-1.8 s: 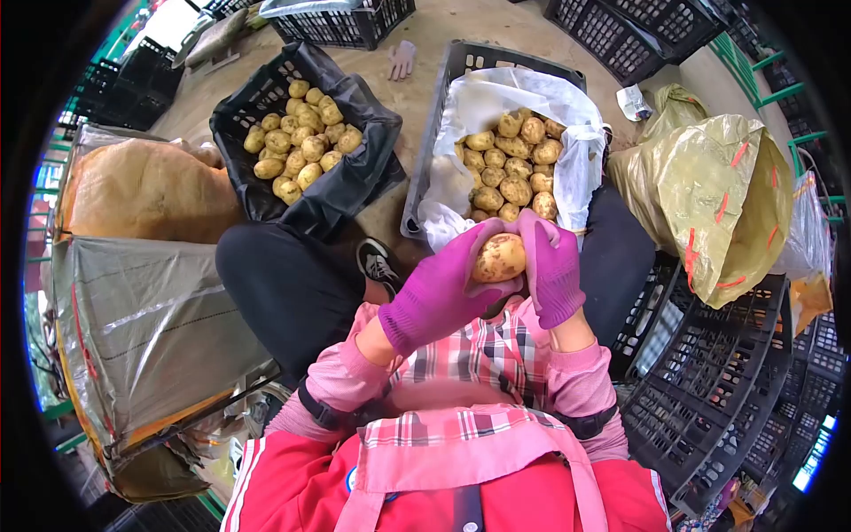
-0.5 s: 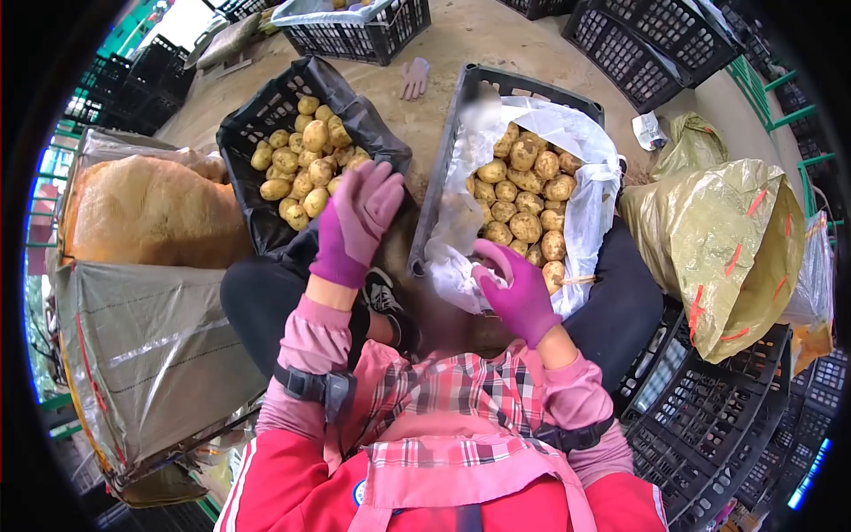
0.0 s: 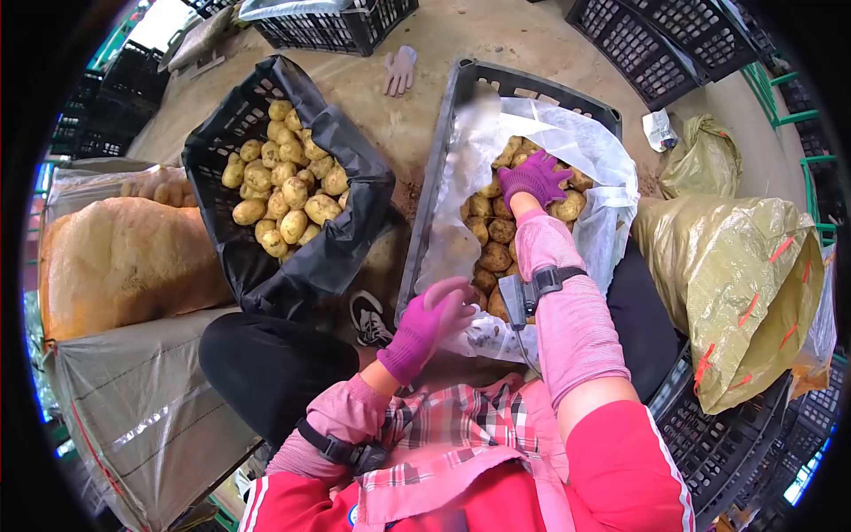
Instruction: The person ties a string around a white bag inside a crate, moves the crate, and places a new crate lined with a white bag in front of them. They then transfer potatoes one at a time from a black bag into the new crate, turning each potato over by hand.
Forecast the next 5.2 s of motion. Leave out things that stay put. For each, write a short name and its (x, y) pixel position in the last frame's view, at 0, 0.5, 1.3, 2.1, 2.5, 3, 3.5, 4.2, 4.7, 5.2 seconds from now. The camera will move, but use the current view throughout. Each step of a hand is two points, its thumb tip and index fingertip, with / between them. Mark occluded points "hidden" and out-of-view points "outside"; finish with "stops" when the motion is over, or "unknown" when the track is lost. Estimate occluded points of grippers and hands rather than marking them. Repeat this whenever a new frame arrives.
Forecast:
large mud-patched potato: hidden (516, 225) (471, 422) (480, 442) (472, 427) (478, 442) (484, 446) stops
small round brownish potato: hidden hidden (426, 454) (430, 472) (432, 480) (448, 481) (453, 491) hidden hidden hidden
left hand: (460, 291)/(466, 283) (450, 285)/(459, 273) (443, 433)/(473, 388) (471, 468)/(468, 400) (450, 464)/(466, 404) (464, 457)/(487, 414) (479, 478)/(478, 410) (474, 481)/(475, 412) (467, 465)/(480, 428) (481, 474)/(468, 409)
right hand: (503, 173)/(545, 151) (513, 237)/(526, 205) (475, 464)/(484, 396) (493, 455)/(504, 411) (528, 422)/(521, 393) (510, 441)/(501, 403) (518, 443)/(511, 400) (521, 445)/(509, 404) (511, 436)/(504, 403) (479, 468)/(508, 416)

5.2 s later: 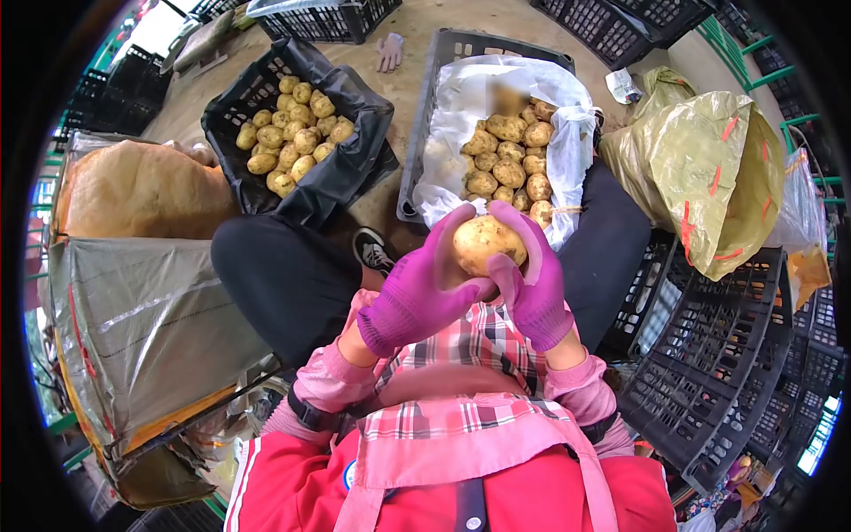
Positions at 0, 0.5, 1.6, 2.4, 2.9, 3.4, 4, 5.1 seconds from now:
small round brownish potato: hidden hidden (440, 195) (482, 212) (397, 166) hidden hidden hidden
left hand: (490, 285)/(466, 210) (484, 276)/(476, 219) (401, 155)/(430, 137) (454, 200)/(465, 178) (368, 166)/(381, 150) (432, 171)/(424, 144) (464, 189)/(455, 161) (465, 244)/(437, 177)
right hand: (485, 256)/(502, 207) (509, 236)/(502, 211) (444, 218)/(459, 174) (463, 234)/(499, 174) (492, 202)/(486, 186) (500, 144)/(510, 132) (490, 135)/(508, 118) (478, 184)/(471, 156)

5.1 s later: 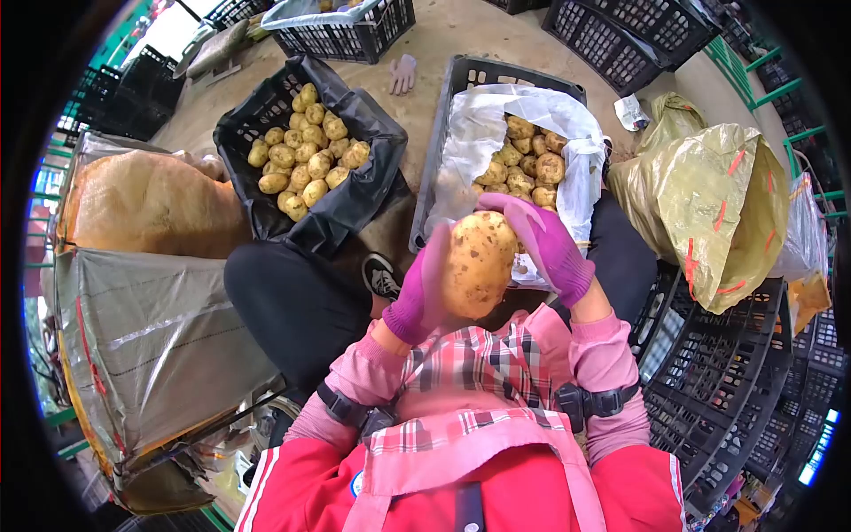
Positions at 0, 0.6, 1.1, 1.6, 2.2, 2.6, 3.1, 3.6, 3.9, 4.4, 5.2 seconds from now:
very large oblong potato: (479, 263) (469, 284) (436, 259) (333, 149) stops
yellow potato with dark spots: hidden hidden hidden hidden hidden (473, 220) (471, 256) (465, 282) (472, 279) (471, 280) (483, 287)
left hand: (478, 285)/(453, 219) (459, 247)/(484, 225) (409, 213)/(444, 211) (335, 144)/(316, 142) (428, 172)/(429, 164) (445, 213)/(480, 225) (453, 248)/(478, 258) (460, 290)/(462, 252) (476, 298)/(464, 244) (461, 270)/(460, 246) (476, 280)/(484, 253)
right hand: (494, 230)/(487, 199) (475, 270)/(463, 234) (495, 196)/(495, 173) (495, 230)/(494, 208) (479, 181)/(488, 163) (457, 244)/(477, 185) (457, 263)/(474, 227) (504, 289)/(502, 257) (497, 281)/(493, 251) (492, 283)/(490, 252) (503, 295)/(502, 257)

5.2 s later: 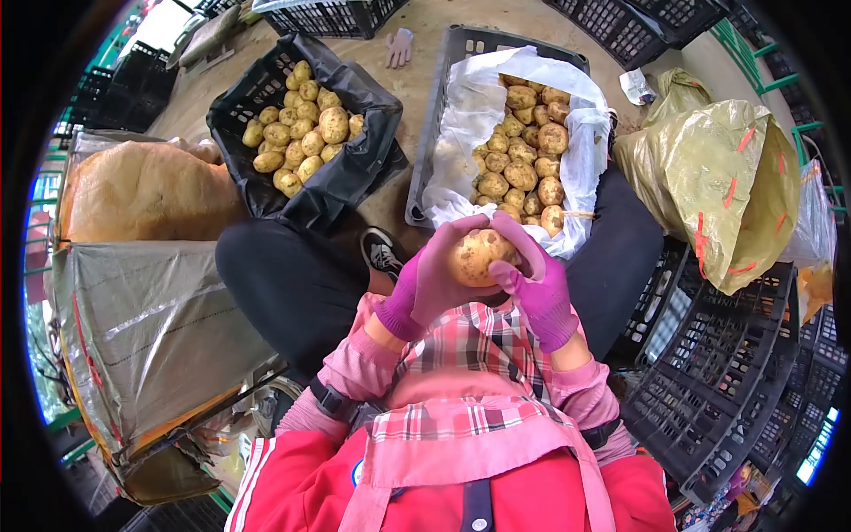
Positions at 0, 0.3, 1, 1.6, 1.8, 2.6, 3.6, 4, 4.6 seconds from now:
yellow potato with dark spots: (480, 258) (471, 254) (464, 252) hidden hidden hidden hidden hidden hidden
large golden potato: hidden hidden hidden hidden hidden (485, 214) (508, 226) (495, 218) (308, 143)
left hand: (473, 250)/(482, 222) (472, 247)/(475, 216) (476, 268)/(461, 210) (416, 173)/(411, 158) (443, 185)/(442, 171) (467, 199)/(462, 175) (491, 216)/(483, 190) (475, 204)/(482, 180) (303, 146)/(293, 139)
right hand: (501, 266)/(500, 226) (502, 244)/(492, 222) (502, 233)/(491, 228) (510, 164)/(513, 149) (510, 179)/(511, 161) (512, 222)/(503, 190) (542, 253)/(522, 187) (487, 236)/(525, 165) (535, 187)/(525, 176)

